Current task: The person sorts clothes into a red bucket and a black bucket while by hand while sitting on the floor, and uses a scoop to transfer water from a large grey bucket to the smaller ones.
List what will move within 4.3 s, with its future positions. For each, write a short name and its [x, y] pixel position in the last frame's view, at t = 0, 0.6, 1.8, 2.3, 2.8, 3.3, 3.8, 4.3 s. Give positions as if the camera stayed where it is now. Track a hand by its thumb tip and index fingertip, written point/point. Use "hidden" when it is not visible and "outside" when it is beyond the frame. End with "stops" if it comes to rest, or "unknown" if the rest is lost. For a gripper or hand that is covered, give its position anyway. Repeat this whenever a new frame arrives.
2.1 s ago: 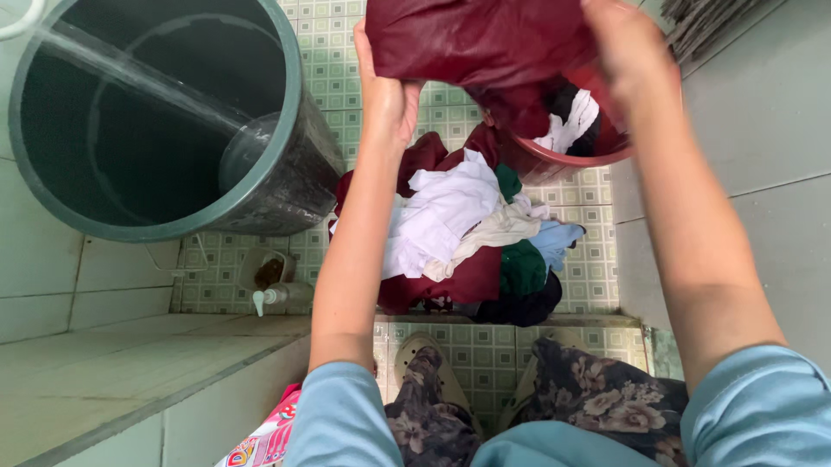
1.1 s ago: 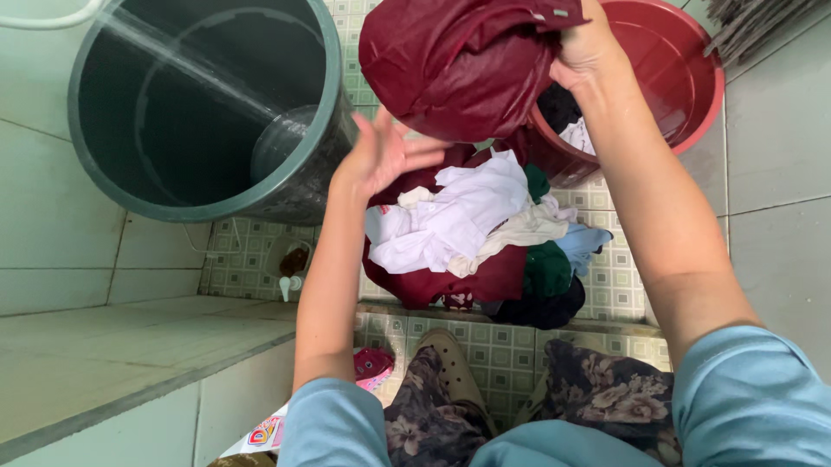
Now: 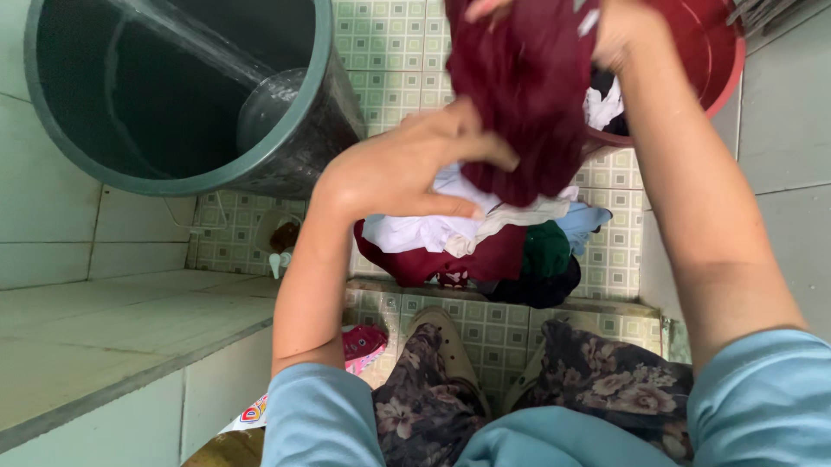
maroon garment: [526, 91] [529, 173] [517, 183] stops
small white garment: [602, 106] [602, 106] [601, 27] [506, 11] [425, 50] [435, 16] [461, 21] [479, 180]
left hand: [470, 218]/[503, 164] [512, 214]/[511, 177] [535, 118]/[533, 106] [463, 9]/[490, 6] [413, 45]/[424, 32] outside outside [490, 184]/[473, 137]
right hand: [548, 49]/outside [537, 79]/[520, 39] outside outside [424, 25]/outside outside outside [574, 10]/[570, 13]

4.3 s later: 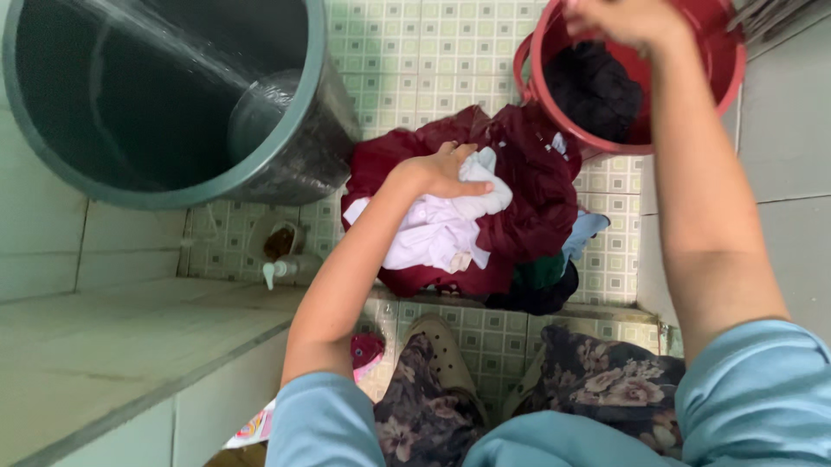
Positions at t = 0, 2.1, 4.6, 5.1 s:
small white garment: [480, 184] [459, 179] stops
black garment: [592, 91] [582, 33] [408, 75] [448, 50]
left hand: [492, 190]/[473, 140] [546, 40]/[551, 26] [357, 31]/[388, 18] [478, 114]/[457, 58]
right hand: [577, 9]/[573, 13] [659, 2]/[651, 13] [441, 87]/[448, 67] unknown

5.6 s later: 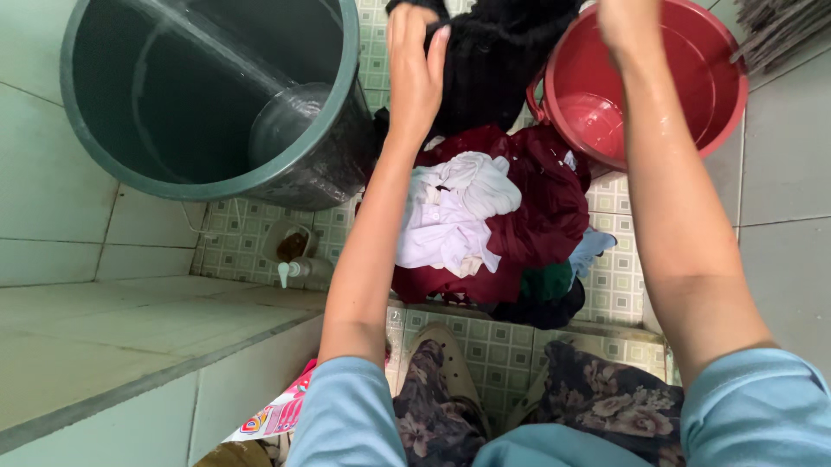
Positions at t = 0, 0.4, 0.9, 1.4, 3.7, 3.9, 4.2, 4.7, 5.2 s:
black garment: [487, 58] [465, 68] [495, 50] [467, 37] [441, 65] [447, 50] [444, 92] [477, 73] [425, 38]
left hand: [448, 30]/[438, 25] [477, 26]/outside [520, 89]/[515, 72] [492, 60]/[483, 51] [414, 31]/outside [458, 31]/outside [443, 120]/[437, 19] [502, 106]/[489, 90] [457, 40]/[437, 27]

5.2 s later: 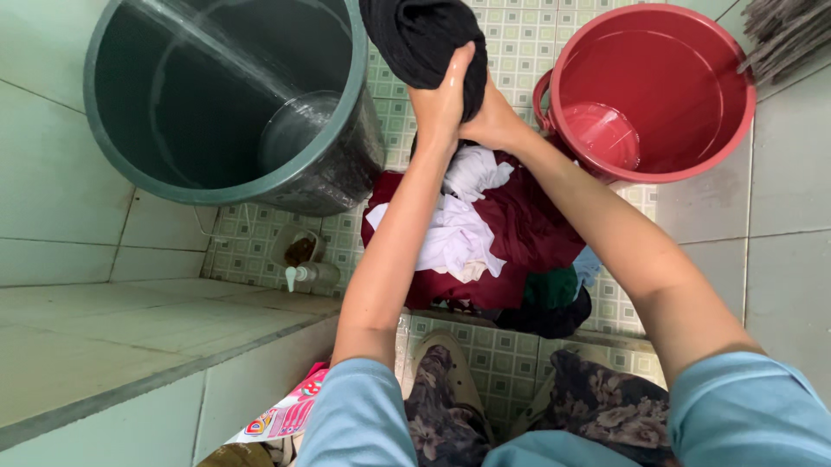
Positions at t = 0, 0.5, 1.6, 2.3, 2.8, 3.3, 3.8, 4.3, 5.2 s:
black garment: [435, 45] [462, 91] [472, 89] [483, 76] [486, 89] [521, 214] stops
red bucket: [649, 95] [649, 95] [649, 95] [649, 95] [649, 95] [649, 95] [647, 79] [544, 27] [501, 1]
left hand: [468, 48]/[448, 34] [425, 50]/[464, 43] [498, 104]/[491, 84] [508, 126]/[502, 103] [488, 165]/[487, 147] [474, 161]/[459, 112] [517, 239]/[511, 160] [515, 247]/[514, 170] [516, 244]/[514, 169]
right hand: [440, 131]/[453, 51] [463, 127]/[454, 92] [471, 162]/[462, 133] [485, 90]/[496, 63] unknown

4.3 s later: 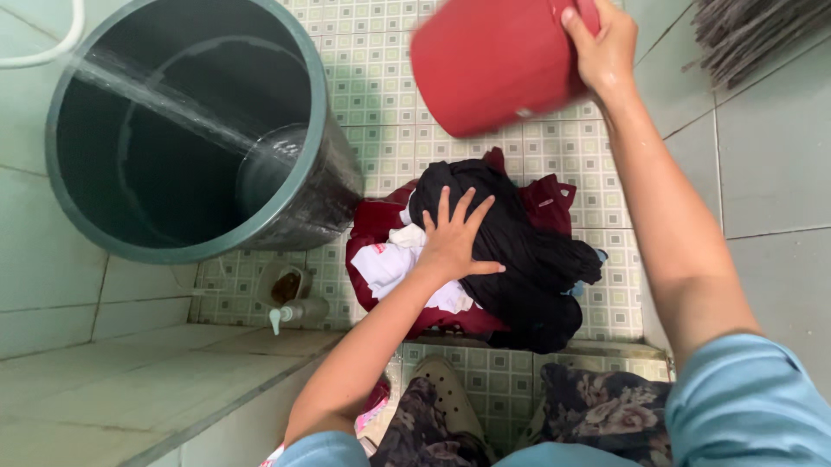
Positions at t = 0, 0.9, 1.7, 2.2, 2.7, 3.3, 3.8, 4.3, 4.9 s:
red bucket: [504, 58] [461, 34] [459, 45] [411, 60] [412, 68] stops
left hand: [500, 274]/[490, 198] [501, 271]/[491, 196] [499, 271]/[487, 198] [500, 267]/[488, 194] [498, 267]/[485, 195] [497, 259]/[481, 180] [480, 307]/[502, 217] [478, 302]/[503, 222] [525, 195]/[503, 163]
right hand: [567, 19]/[572, 9] outside [453, 110]/[452, 97] [424, 130]/[418, 120] [459, 149]/[451, 101] [516, 271]/[507, 216] [503, 286]/[505, 223] [496, 288]/[503, 227] [558, 174]/[550, 153]

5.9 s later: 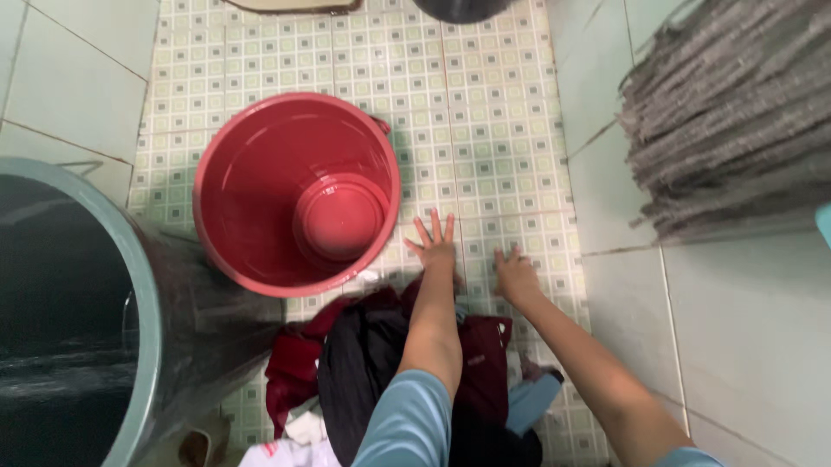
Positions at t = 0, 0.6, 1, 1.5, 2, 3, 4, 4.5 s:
wide black bucket: [462, 8] [462, 8] [462, 8] outside [444, 74] [542, 157] stops
lavender water scoop: hidden hidden outside outside outside [548, 63] [167, 171] [560, 122]
left hand: [459, 288]/[450, 213] [476, 284]/[469, 213] [476, 271]/[474, 206] [475, 264]/[472, 198] [433, 243]/[422, 196] [443, 222]/[437, 205] [405, 221]/[400, 200] [449, 149]/[472, 138]
right hand: [496, 292]/[499, 248] [495, 69]/[500, 31] [509, 29]/outside [515, 55]/[516, 47] [457, 167]/[453, 159] [529, 134]/[527, 106] [227, 273]/[218, 264] [560, 254]/[574, 235]

